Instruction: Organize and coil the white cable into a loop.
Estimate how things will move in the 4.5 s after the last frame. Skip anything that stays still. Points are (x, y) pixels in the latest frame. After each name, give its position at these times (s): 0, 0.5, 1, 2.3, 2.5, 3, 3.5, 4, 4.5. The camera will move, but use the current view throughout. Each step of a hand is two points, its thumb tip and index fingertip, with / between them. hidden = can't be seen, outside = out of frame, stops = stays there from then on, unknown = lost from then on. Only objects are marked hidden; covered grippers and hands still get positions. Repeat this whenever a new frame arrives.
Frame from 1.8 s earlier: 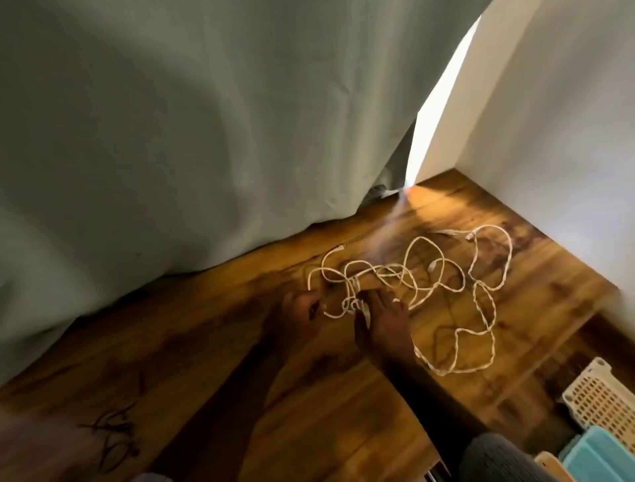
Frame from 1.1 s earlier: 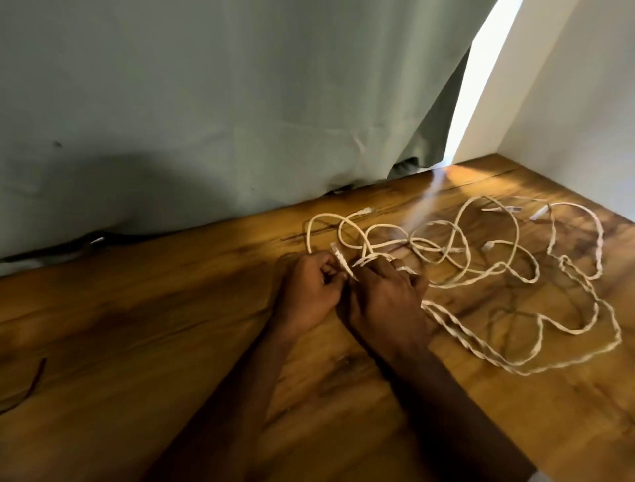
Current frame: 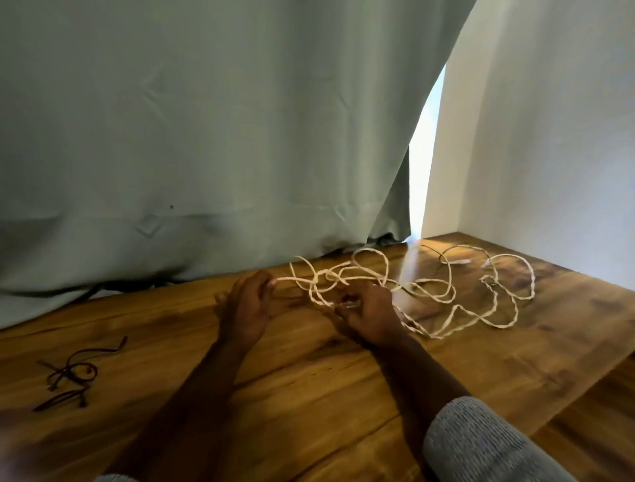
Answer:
white twisted cable with clear plug: (367, 293) (356, 293) (350, 291) (353, 295) (353, 297) (364, 292) (373, 286) (372, 258) (372, 255)
white twisted cable: (486, 313) (486, 313) (486, 313) (482, 320) (483, 320) (420, 332) (448, 309) (429, 329) (430, 317)
smooth white cable: (382, 276) (373, 275) (371, 272) (383, 280) (389, 281) (398, 284) (467, 279) stops
left hand: (271, 278)/(274, 284) (310, 294)/(312, 284) (292, 282)/(306, 278) (308, 307)/(310, 285) (311, 304)/(321, 297) (277, 287)/(279, 284) (357, 244)/(353, 264) (295, 220)/(307, 222) (310, 246)/(323, 249)
right hand: (331, 305)/(334, 297) (316, 294)/(315, 287) (321, 294)/(315, 294) (326, 330)/(332, 304) (334, 337)/(338, 297) (424, 295)/(416, 288) (348, 294)/(334, 268) (437, 294)/(450, 271) (445, 234)/(447, 221)

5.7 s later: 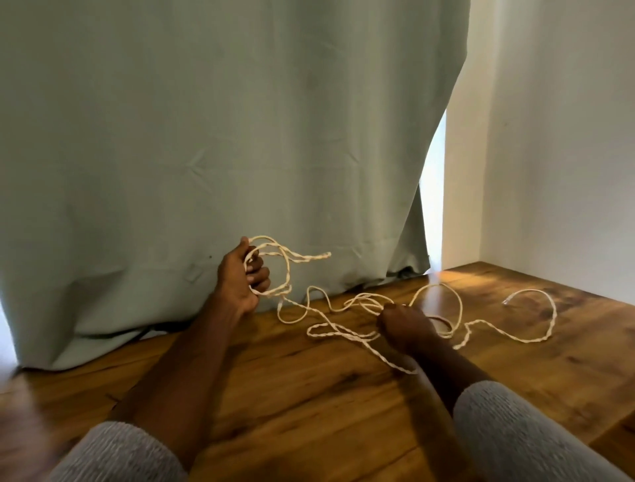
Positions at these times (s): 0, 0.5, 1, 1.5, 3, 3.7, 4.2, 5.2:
white twisted cable with clear plug: (283, 266) (286, 263) (291, 286) (312, 260) (318, 288) (280, 255) (294, 299) (281, 332)
white twisted cable: (456, 348) (456, 348) (456, 348) (456, 348) (483, 334) (468, 359) stops
smooth white cable: (377, 303) (383, 309) (389, 310) (401, 313) stops
left hand: (248, 239)/(251, 259) (260, 235)/(267, 251) (273, 258)/(280, 244) (345, 285)/(324, 284) (292, 266)/(312, 258) (243, 239)/(265, 231) (261, 296)/(279, 294) (256, 338)/(257, 318)
right hand: (377, 324)/(379, 326) (319, 339)/(342, 323) (322, 338)/(345, 331) (313, 251)/(313, 250) (401, 336)/(394, 316) (328, 319)/(330, 308) (421, 252)/(417, 248) (291, 311)/(284, 316)

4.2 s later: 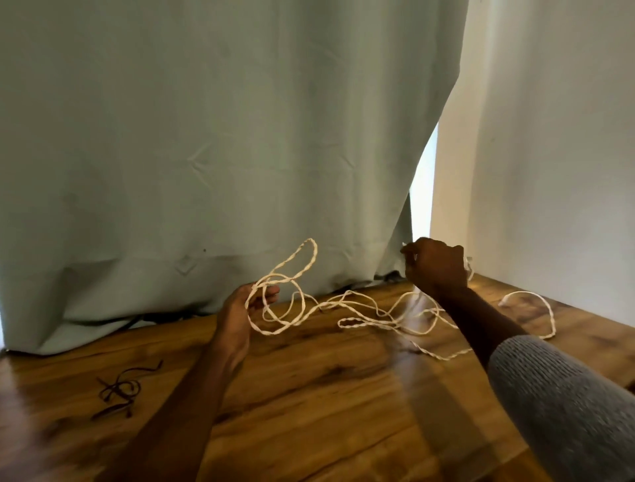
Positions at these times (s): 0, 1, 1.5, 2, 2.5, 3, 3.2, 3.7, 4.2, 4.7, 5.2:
white twisted cable with clear plug: (286, 293) (271, 325) (277, 316) (257, 319) (271, 308) (300, 316) (280, 319) (247, 321) (242, 337) (240, 345) (253, 343)
white twisted cable: (446, 357) (401, 346) stops
left hand: (254, 288)/(271, 288) (246, 330)/(248, 311) (246, 319)/(265, 322) (243, 330)/(261, 329) (260, 341)/(277, 337) (305, 364)/(305, 363) (279, 324)/(285, 331) (246, 314)/(250, 318) (223, 305)/(249, 301) (236, 312)/(250, 328) (252, 322)/(246, 342)
right hand: (408, 255)/(404, 251) (282, 305)/(275, 310) (292, 294)/(287, 300) (254, 352)/(251, 348) (262, 317)/(260, 316) (277, 279)/(266, 289) (274, 280)/(265, 296) (244, 308)/(248, 328) (249, 354)/(254, 348) (247, 351)/(242, 353) (255, 322)/(246, 330)

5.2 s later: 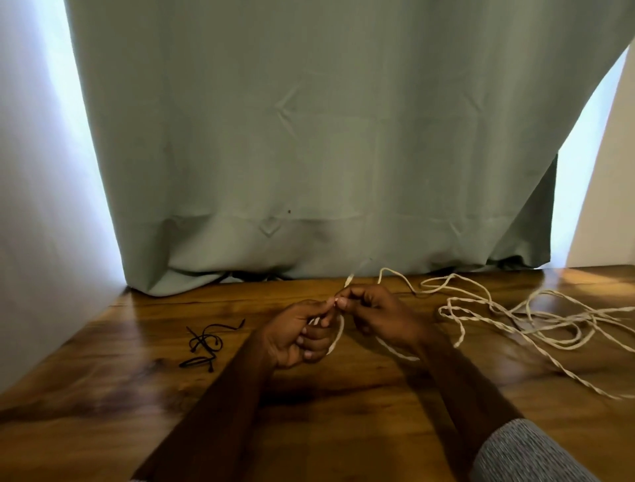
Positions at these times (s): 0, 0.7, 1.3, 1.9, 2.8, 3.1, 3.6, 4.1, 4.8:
white twisted cable with clear plug: (335, 323) (331, 313) (324, 304) (302, 302) (338, 314) (342, 316) (325, 302) (303, 290) (312, 300)
left hand: (336, 299)/(328, 321) (327, 293)/(328, 305) (310, 279)/(342, 284) (293, 272)/(307, 272) (341, 285)/(343, 325) (337, 289)/(340, 307) (312, 272)/(321, 289) (287, 268)/(314, 265) (316, 282)/(322, 275)
right hand: (339, 299)/(329, 306) (334, 289)/(324, 296) (336, 296)/(330, 296) (313, 330)/(326, 332) (335, 307)/(335, 296) (341, 284)/(331, 297) (350, 290)/(338, 298) (317, 325)/(328, 332) (329, 326)/(328, 325)

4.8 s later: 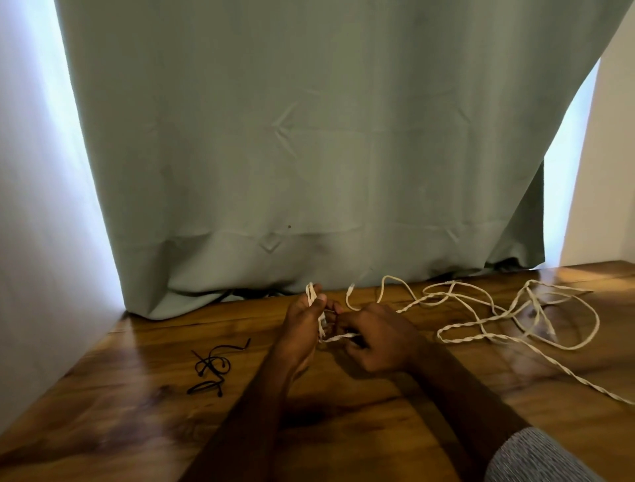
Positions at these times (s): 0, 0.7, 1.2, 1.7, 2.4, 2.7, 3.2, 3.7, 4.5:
white twisted cable with clear plug: (319, 314) (351, 330) (349, 328) (346, 322) (321, 311) (312, 305) (310, 314) (304, 303) (296, 303)
left hand: (322, 296)/(327, 288) (361, 295)/(368, 341) (338, 286)/(352, 320) (335, 287)/(347, 312) (305, 283)/(327, 298) (292, 279)/(320, 286) (298, 284)/(324, 298) (286, 276)/(317, 280) (287, 277)/(301, 275)
right hand: (339, 340)/(338, 339) (346, 320)/(358, 309) (353, 291)/(346, 301) (355, 290)/(345, 293) (365, 288)/(353, 283) (338, 313)/(335, 323) (362, 291)/(360, 288) (331, 313)/(333, 319) (315, 357)/(325, 354)

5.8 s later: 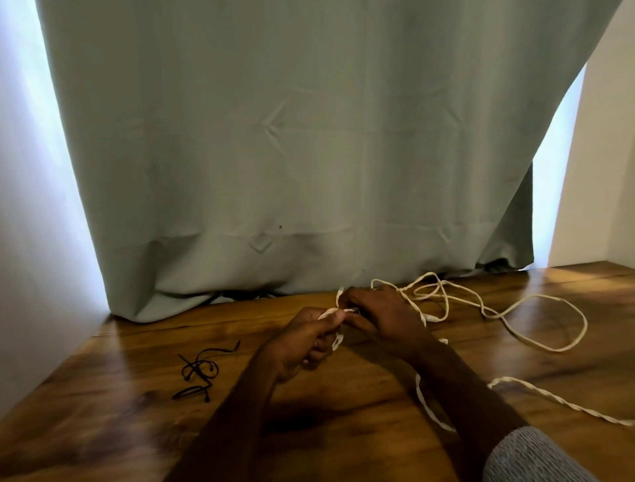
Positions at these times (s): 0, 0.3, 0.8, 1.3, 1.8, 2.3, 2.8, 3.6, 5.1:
white twisted cable with clear plug: (332, 326) (337, 331) (326, 322) (299, 303) (276, 302) (269, 309) (305, 309) (327, 332) (323, 323)
left hand: (345, 307)/(341, 333) (335, 299)/(326, 328) (320, 286)/(311, 315) (291, 283)/(316, 277) (268, 278)/(285, 276) (261, 281)/(277, 280) (316, 301)/(324, 295) (313, 287)/(327, 322) (309, 294)/(322, 309)
right hand: (339, 310)/(338, 304) (348, 302)/(342, 293) (344, 297)/(339, 303) (319, 335)/(328, 324) (307, 341)/(308, 332) (308, 341)/(315, 337) (307, 345)/(310, 334) (339, 290)/(330, 313) (334, 299)/(320, 290)

